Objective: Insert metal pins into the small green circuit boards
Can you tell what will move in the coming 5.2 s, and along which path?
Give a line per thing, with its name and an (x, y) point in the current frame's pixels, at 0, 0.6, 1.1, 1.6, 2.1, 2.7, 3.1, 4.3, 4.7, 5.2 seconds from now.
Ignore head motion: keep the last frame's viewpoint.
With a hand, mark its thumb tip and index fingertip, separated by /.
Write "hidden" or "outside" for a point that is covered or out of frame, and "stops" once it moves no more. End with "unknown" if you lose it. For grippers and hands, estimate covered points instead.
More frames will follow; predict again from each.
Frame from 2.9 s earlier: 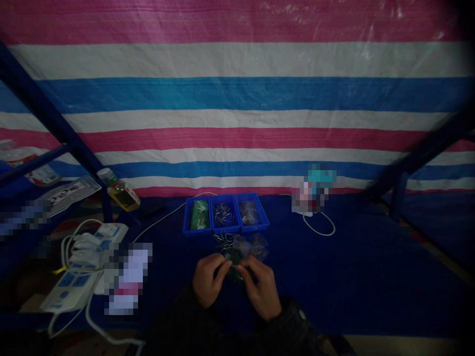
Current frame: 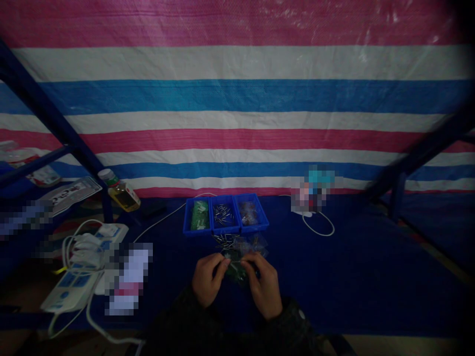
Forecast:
thin metal pin: (235, 261) (236, 215) hidden hidden hidden hidden hidden hidden hidden hidden
left hand: (228, 259)/(224, 276) (214, 247)/(215, 252) (217, 246)/(217, 245) (218, 247)/(218, 248) (218, 247)/(218, 248) (226, 256)/(227, 259) (227, 257)/(228, 261) (230, 260)/(230, 263) (231, 262)/(231, 263) (234, 264)/(237, 264)
right hand: (245, 262)/(240, 265) (242, 217)/(240, 213) (260, 250)/(255, 248) (257, 254)/(252, 253) (257, 254)/(252, 253) (241, 262)/(236, 260) (238, 264)/(233, 265) (236, 268)/(233, 269) (241, 264)/(235, 262) (240, 267)/(233, 262)

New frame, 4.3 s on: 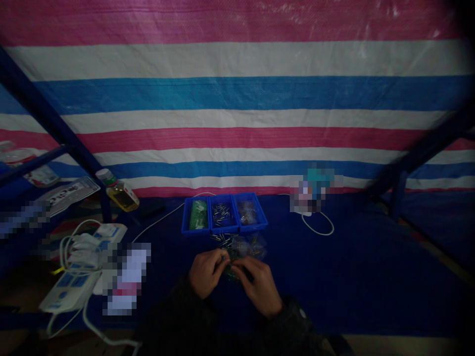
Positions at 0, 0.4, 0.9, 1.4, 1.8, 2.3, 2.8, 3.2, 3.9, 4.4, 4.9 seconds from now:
thin metal pin: (230, 262) (232, 260) (233, 261) (233, 261) (233, 261) (232, 261) (233, 261) (233, 262) (234, 262) (231, 252) (231, 245)
left hand: (228, 260)/(229, 263) (229, 262)/(229, 263) (232, 264)/(236, 263) (232, 265)/(235, 264) (231, 264)/(235, 264) (231, 264)/(234, 264) (231, 263)/(235, 265) (232, 264)/(234, 266) (232, 264)/(235, 266) (230, 254)/(232, 255) (229, 250)/(231, 245)
right hand: (234, 268)/(231, 269) (239, 264)/(233, 262) (238, 266)/(231, 262) (238, 266)/(232, 264) (239, 265)/(231, 265) (240, 265)/(232, 265) (239, 265)/(232, 265) (239, 264)/(234, 268) (240, 263)/(235, 267) (251, 258)/(254, 276) (256, 252)/(256, 266)

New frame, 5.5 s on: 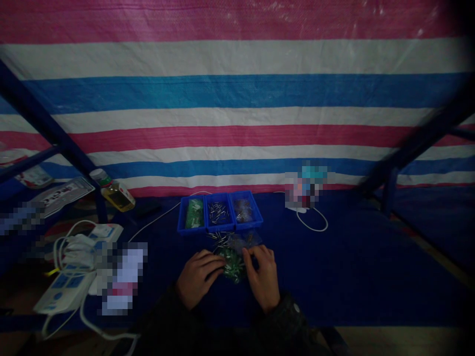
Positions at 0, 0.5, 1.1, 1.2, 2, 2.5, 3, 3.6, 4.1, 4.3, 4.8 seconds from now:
left hand: (224, 271)/(229, 265) (219, 271)/(229, 259) (229, 260)/(228, 260) (230, 261)/(226, 259) (225, 261)/(223, 261) (219, 259)/(230, 259) (219, 258)/(227, 257) (227, 262)/(226, 263) (216, 258)/(227, 257) (218, 259)/(229, 255) (227, 263)/(220, 257)
right hand: (245, 250)/(246, 264) (244, 250)/(245, 264) (234, 264)/(230, 267) (235, 263)/(231, 269) (234, 265)/(231, 261) (240, 260)/(237, 258) (239, 261)/(231, 255) (233, 266)/(231, 257) (241, 265)/(230, 256) (238, 263)/(230, 258) (235, 263)/(234, 258)

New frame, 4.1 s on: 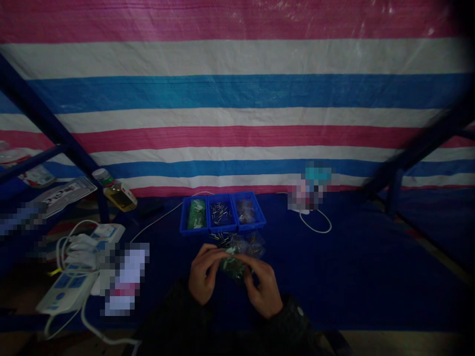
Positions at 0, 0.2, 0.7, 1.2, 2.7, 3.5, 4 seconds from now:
left hand: (220, 259)/(231, 258) (221, 260)/(233, 256) (230, 264)/(223, 258) (221, 258)/(232, 257) (222, 258)/(219, 261) (220, 256)/(227, 255) (221, 257)/(226, 256)
right hand: (245, 267)/(233, 258) (242, 265)/(234, 259) (239, 265)/(238, 259) (244, 264)/(234, 258) (239, 264)/(233, 266) (242, 263)/(242, 251) (247, 264)/(236, 257)

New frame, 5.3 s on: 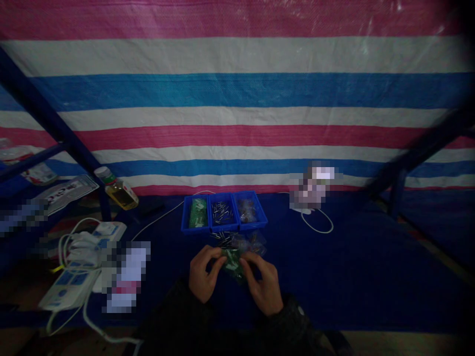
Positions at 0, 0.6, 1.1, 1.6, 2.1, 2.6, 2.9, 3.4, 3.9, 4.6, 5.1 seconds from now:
small clear bag of green circuit boards: (232, 260) (231, 260) (232, 260) (232, 260) (234, 261) (233, 260) (235, 260) (235, 260) (235, 259) (235, 259) (224, 239)
left hand: (224, 256)/(225, 257) (223, 256)/(223, 256) (221, 256)/(231, 254) (223, 258)/(231, 252) (225, 260)/(231, 258) (223, 261)/(231, 255) (225, 265)/(231, 256) (228, 263)/(233, 255) (233, 271)/(233, 255) (236, 271)/(233, 254) (219, 247)/(220, 237)
right hand: (243, 262)/(239, 262) (243, 262)/(238, 262) (247, 262)/(238, 256) (245, 261)/(238, 255) (243, 262)/(237, 260) (246, 265)/(239, 258) (245, 268)/(240, 256) (241, 268)/(240, 254) (244, 266)/(240, 253) (244, 268)/(241, 252) (252, 260)/(243, 249)

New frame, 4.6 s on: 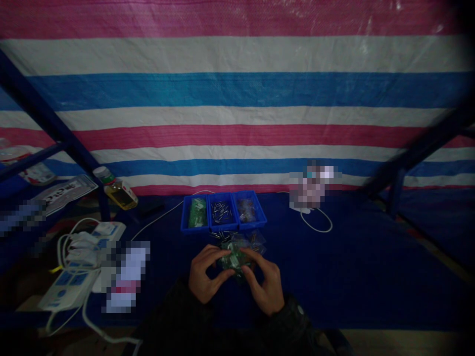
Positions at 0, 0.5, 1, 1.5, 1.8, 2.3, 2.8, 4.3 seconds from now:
small clear bag of green circuit boards: (235, 258) (224, 239) (199, 206) (201, 208) (202, 211) (203, 213) (197, 212) (197, 212)
left hand: (235, 271)/(233, 254) (218, 246)/(219, 237) (195, 205)/(196, 196) (198, 204)/(203, 199) (201, 206)/(205, 205) (200, 206)/(207, 204) (213, 250)/(213, 248) (228, 254)/(232, 254)
right hand: (244, 267)/(240, 252) (252, 259)/(242, 249) (250, 259)/(241, 252) (250, 256)/(242, 253) (256, 248)/(253, 249) (248, 252)/(244, 244) (244, 247)/(240, 246) (236, 257)/(228, 254)

